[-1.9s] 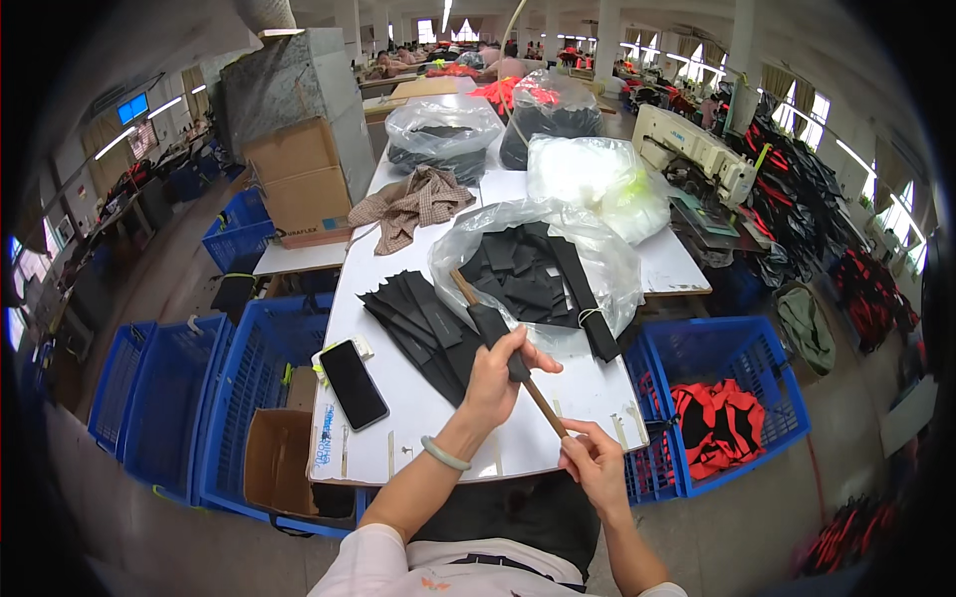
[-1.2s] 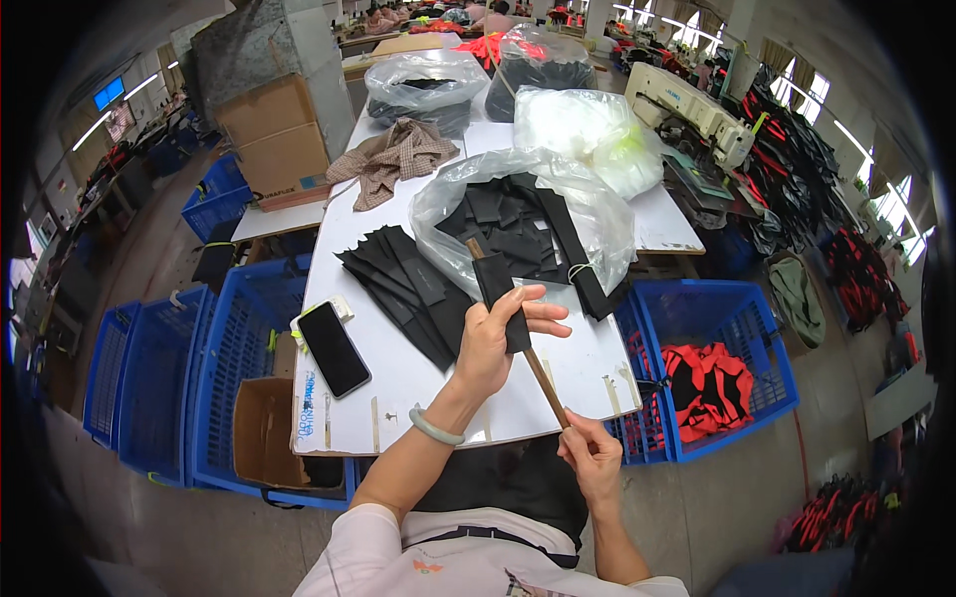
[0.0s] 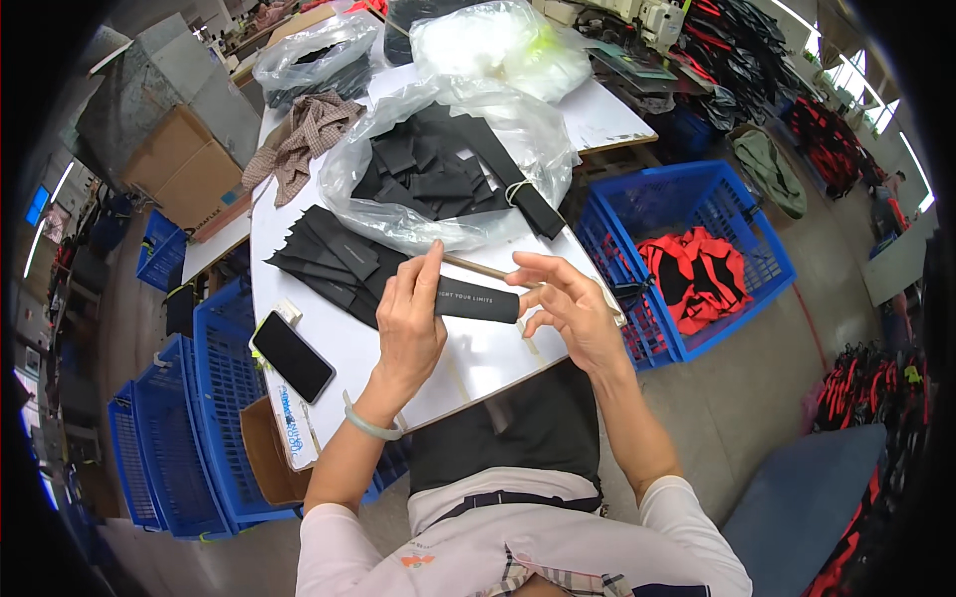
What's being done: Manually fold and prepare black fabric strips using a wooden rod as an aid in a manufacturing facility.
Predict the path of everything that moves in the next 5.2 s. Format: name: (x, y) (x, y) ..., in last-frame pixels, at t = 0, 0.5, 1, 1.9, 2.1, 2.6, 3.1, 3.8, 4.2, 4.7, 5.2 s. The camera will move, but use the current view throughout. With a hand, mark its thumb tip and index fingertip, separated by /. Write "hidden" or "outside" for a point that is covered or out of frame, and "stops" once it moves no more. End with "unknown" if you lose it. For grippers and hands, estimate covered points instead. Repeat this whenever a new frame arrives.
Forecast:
black fabric sleeve with lettering: (466, 300) (480, 288) (466, 279) (445, 188) (421, 180) (481, 298) (478, 298) (459, 293) (454, 292) (439, 280) (467, 293)
long black fabric strip: hidden hidden (495, 158) (484, 58) (500, 87) (549, 293) (542, 302) (536, 311) (533, 322) (493, 333) (502, 341)
left hand: (428, 296)/(443, 247) (475, 305)/(468, 254) (482, 260)/(495, 249) (473, 180)/(478, 161) (463, 164)/(477, 136) (519, 287)/(527, 255) (497, 274)/(535, 272) (470, 269)/(482, 267) (474, 273)/(484, 263) (442, 248)/(453, 275) (470, 253)/(475, 285)
right hand: (527, 304)/(509, 294) (515, 299)/(511, 303) (497, 159)/(511, 156) (493, 69)/(504, 57) (521, 103)/(515, 84) (543, 285)/(548, 275) (533, 310)/(541, 289) (535, 307)/(541, 305) (500, 329)/(506, 317) (488, 357)/(479, 315) (491, 372)/(497, 333)

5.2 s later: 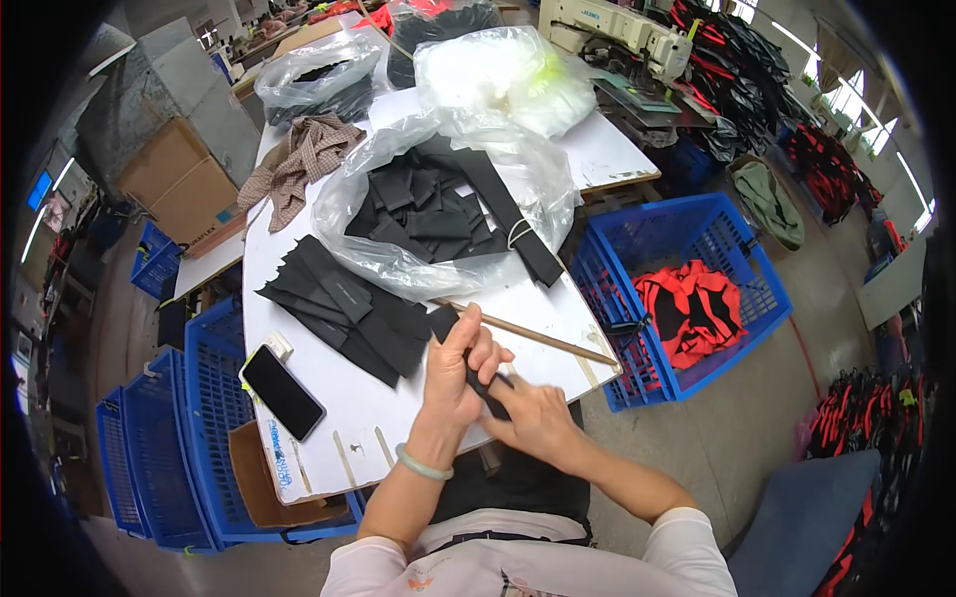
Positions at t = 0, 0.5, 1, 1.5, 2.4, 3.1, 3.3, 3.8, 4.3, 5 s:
black fabric sleeve with lettering: (460, 349) (500, 376) (521, 420) (518, 405) (543, 387) (532, 356) (441, 344) (323, 283) (316, 279) (316, 279)
long black fabric strip: (494, 397) (498, 449) (509, 467) (542, 366) (545, 354) (535, 331) (438, 329) (338, 288) (332, 284) (332, 284)
left hand: (465, 308)/(468, 342) (534, 366)/(516, 384) (554, 441)/(534, 442) (559, 419)/(535, 422) (562, 384)/(564, 412) (534, 380)/(546, 383) (454, 355)/(473, 362) (340, 294)/(348, 316) (385, 353)/(396, 376) (404, 352)/(413, 361)
right hand: (482, 424)/(489, 386) (564, 355)/(550, 325) (541, 391)/(537, 379) (567, 351)/(567, 315) (527, 309)/(531, 329) (526, 308)/(524, 310) (489, 306)/(478, 301) (521, 279)/(518, 282) (495, 218)/(511, 209) (447, 255)/(455, 248)

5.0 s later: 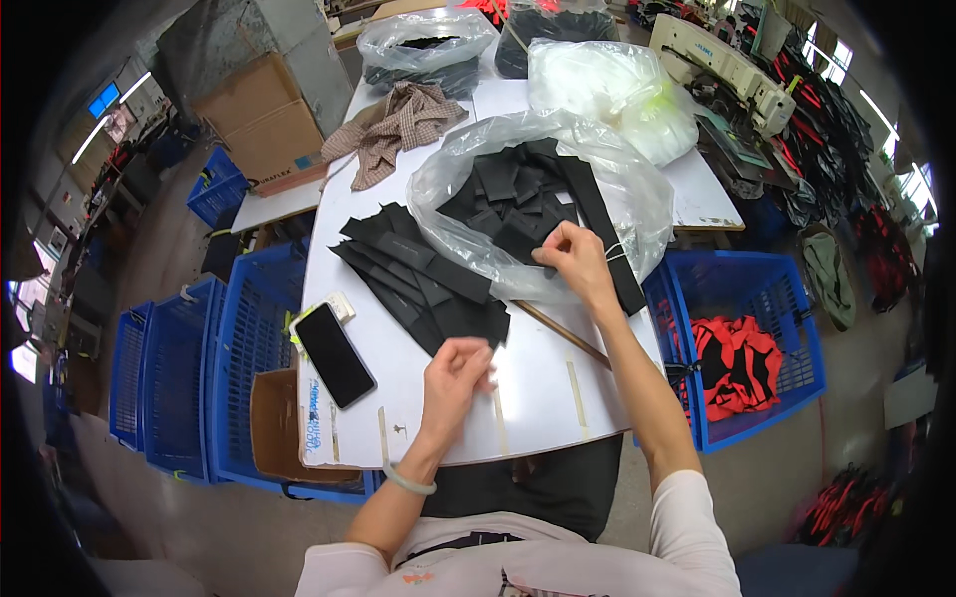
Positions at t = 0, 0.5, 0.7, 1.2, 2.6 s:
short black fabric piece: (520, 242) (543, 328) (540, 336) (561, 351) (532, 348)
left hand: (486, 345)/(491, 356) (534, 326)/(538, 333) (537, 340)/(550, 342) (553, 361)/(562, 358) (521, 362)/(522, 363)
right hand: (545, 257)/(555, 252) (583, 364)/(582, 323) (585, 360)/(585, 321) (605, 365)/(607, 349) (547, 351)/(547, 360)

